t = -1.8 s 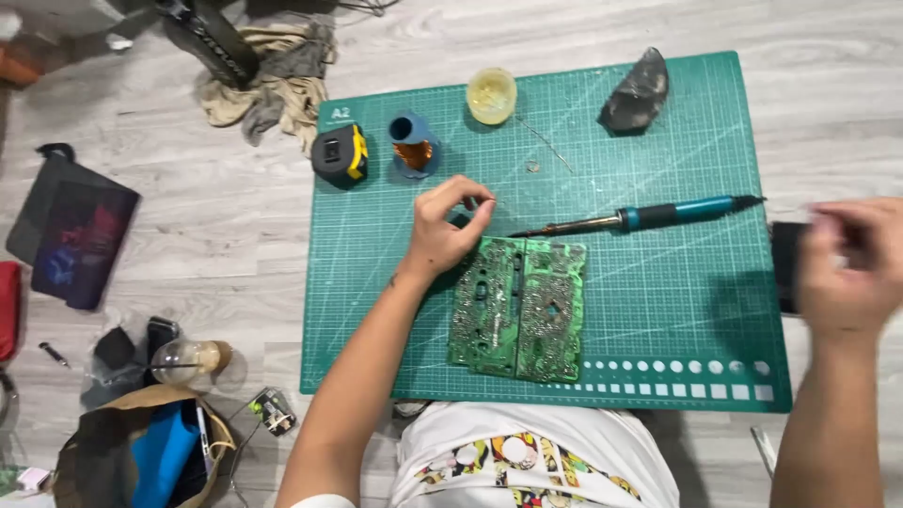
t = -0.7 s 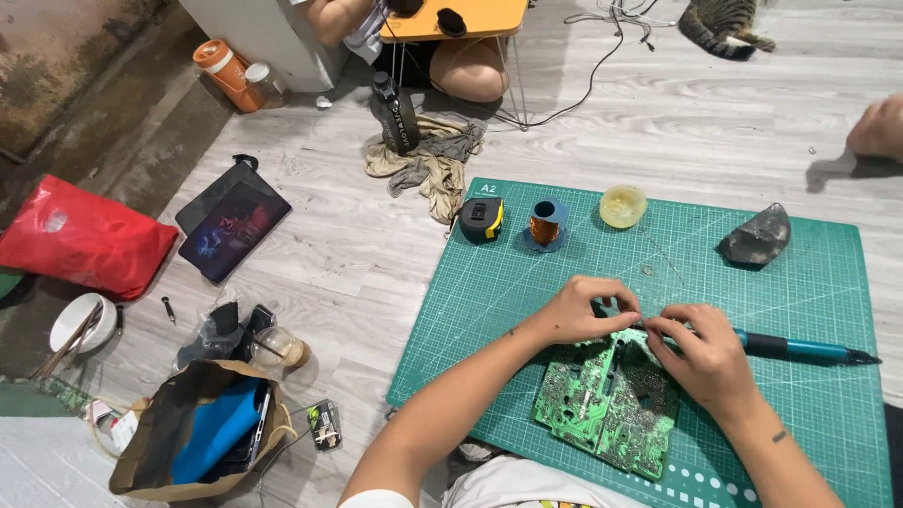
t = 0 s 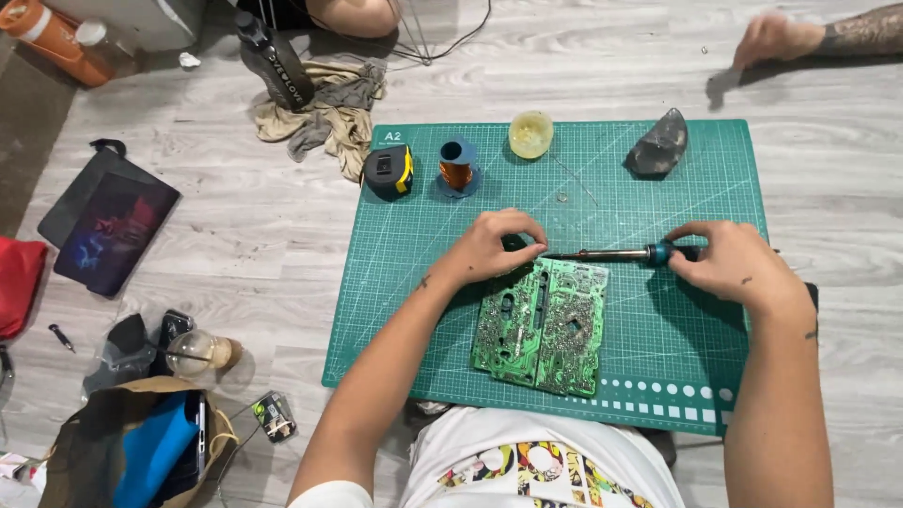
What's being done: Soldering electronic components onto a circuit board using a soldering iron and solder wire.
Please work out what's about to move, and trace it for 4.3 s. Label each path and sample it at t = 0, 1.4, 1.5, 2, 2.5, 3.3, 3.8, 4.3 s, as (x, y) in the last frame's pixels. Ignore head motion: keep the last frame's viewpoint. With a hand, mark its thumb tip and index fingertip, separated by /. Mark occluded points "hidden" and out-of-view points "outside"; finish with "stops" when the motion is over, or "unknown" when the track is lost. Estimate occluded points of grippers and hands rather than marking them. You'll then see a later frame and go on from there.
teal and black soldering iron: (663, 254) (685, 226) (684, 226) (676, 225) stops
left hand: (542, 248)/(542, 246) (541, 266)/(542, 260) stops
right hand: (679, 260)/(676, 243) (690, 212)/(673, 213) (677, 211)/(668, 216) (656, 213)/(656, 223) (655, 214)/(658, 224) (658, 208)/(659, 222) stops

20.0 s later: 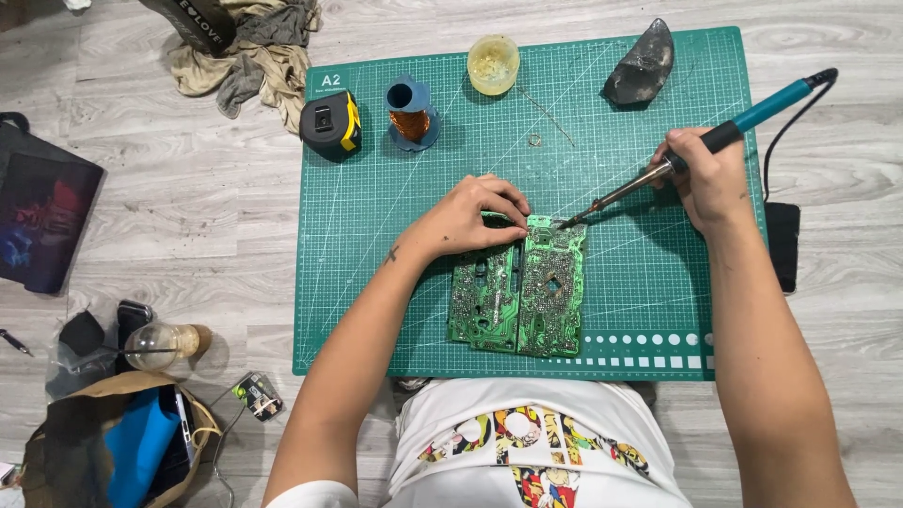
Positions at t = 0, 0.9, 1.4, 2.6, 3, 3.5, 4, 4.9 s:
teal and black soldering iron: (696, 152) (700, 152) (701, 152) (679, 163) (672, 168) (683, 161) (706, 184) (656, 300)
left hand: (521, 236)/(525, 228) (522, 239)/(525, 230) (521, 238)/(524, 232) (521, 239)/(524, 231) (521, 241)/(524, 233) (516, 234)/(521, 228) (497, 248)/(498, 241) (471, 301)/(472, 295)
right hand: (675, 133)/(668, 145) (678, 132)/(667, 153) (682, 130)/(675, 143) (656, 149)/(644, 169) (650, 149)/(639, 171) (686, 137)/(668, 152) (680, 204)/(689, 169) (633, 295)/(633, 276)

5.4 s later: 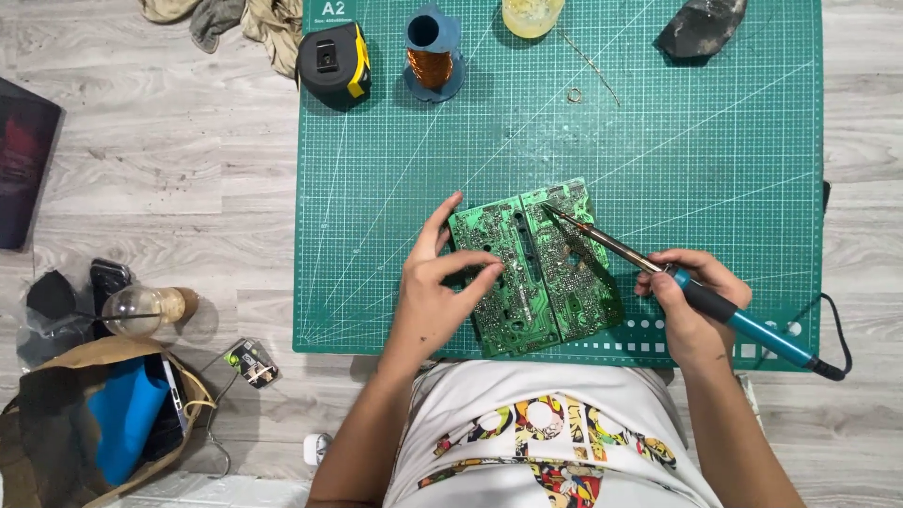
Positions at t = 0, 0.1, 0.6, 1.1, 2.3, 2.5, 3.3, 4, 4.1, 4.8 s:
teal and black soldering iron: (680, 282) (681, 280) (669, 281) (664, 279) (660, 277) (659, 277) (671, 281) (673, 281) stops
left hand: (499, 270)/(497, 263) (492, 260)/(491, 248) (508, 230)/(506, 222) (504, 232)/(506, 224) stops
right hand: (654, 276)/(659, 254) (653, 275)/(659, 253) (644, 274)/(647, 251) (638, 272)/(643, 250) (628, 274)/(636, 249) (631, 274)/(636, 249) (642, 271)/(645, 251) (645, 271)/(647, 253) (646, 272)/(650, 252) (658, 270)/(656, 254)

